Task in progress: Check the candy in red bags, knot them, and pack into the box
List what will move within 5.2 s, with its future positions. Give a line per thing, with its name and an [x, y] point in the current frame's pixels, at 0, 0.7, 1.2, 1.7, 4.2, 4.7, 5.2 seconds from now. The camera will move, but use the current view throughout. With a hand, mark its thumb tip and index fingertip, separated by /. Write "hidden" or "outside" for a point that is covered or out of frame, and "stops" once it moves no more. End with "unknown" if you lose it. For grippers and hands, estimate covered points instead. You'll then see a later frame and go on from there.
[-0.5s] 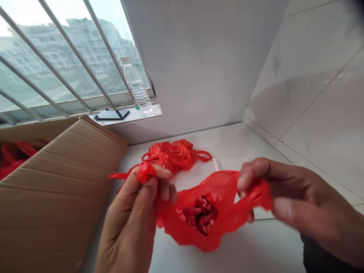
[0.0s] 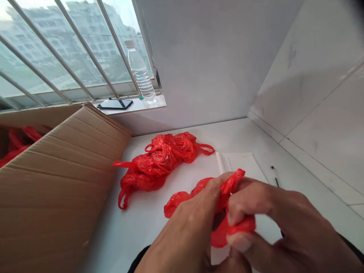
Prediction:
red plastic bag of candy: [196, 203] [207, 206] [205, 206] [193, 182] [28, 143] stops
red plastic bag of candy: [187, 147] [187, 147] [187, 147] [187, 147] [187, 147] [184, 150] [197, 179]
left hand: [239, 240]/[247, 193] [215, 185]/[217, 197] [179, 184]/[209, 171] [142, 161]/[144, 168] unknown
right hand: [224, 237]/[239, 236] [221, 183]/[215, 183] [202, 182]/[194, 178] [233, 170]/[239, 182] outside [179, 144]/[182, 140] [192, 168]/[194, 164]

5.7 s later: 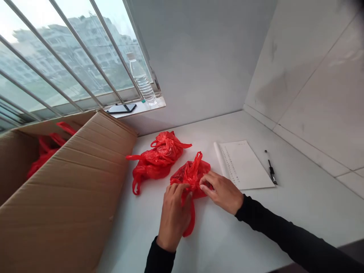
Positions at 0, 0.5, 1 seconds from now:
red plastic bag of candy: [191, 179] [190, 195] [194, 195]
left hand: [189, 192]/[193, 187] [163, 198]/[161, 193] [156, 198]/[157, 193]
right hand: [202, 186]/[201, 188] [220, 180]/[217, 178] [227, 171]/[226, 170]

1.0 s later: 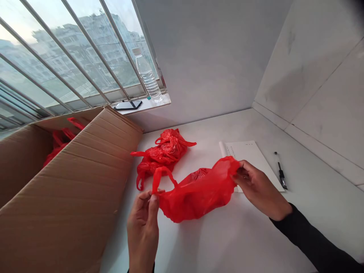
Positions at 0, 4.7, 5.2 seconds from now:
red plastic bag of candy: [196, 194] [222, 224] [219, 208]
left hand: [158, 195]/[159, 191] [171, 192]/[187, 216] [174, 215]/[190, 215]
right hand: [232, 172]/[231, 171] [226, 204]/[196, 185] unknown

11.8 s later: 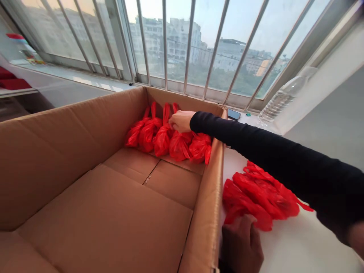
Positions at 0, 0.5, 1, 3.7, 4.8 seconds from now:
red plastic bag of candy: [276, 193] [276, 193] [306, 189] hidden hidden
left hand: [260, 227]/[258, 225] [256, 217]/[261, 216] [266, 219]/[264, 209] unknown
right hand: [172, 132]/[175, 130] [270, 129]/[261, 124] [302, 194]/[297, 190] unknown

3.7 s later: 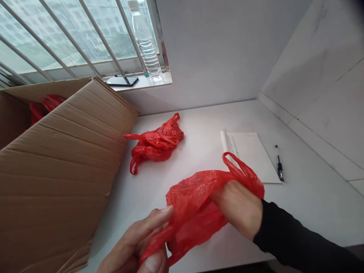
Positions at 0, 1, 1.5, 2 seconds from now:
red plastic bag of candy: hidden [195, 202] [202, 199] [241, 237]

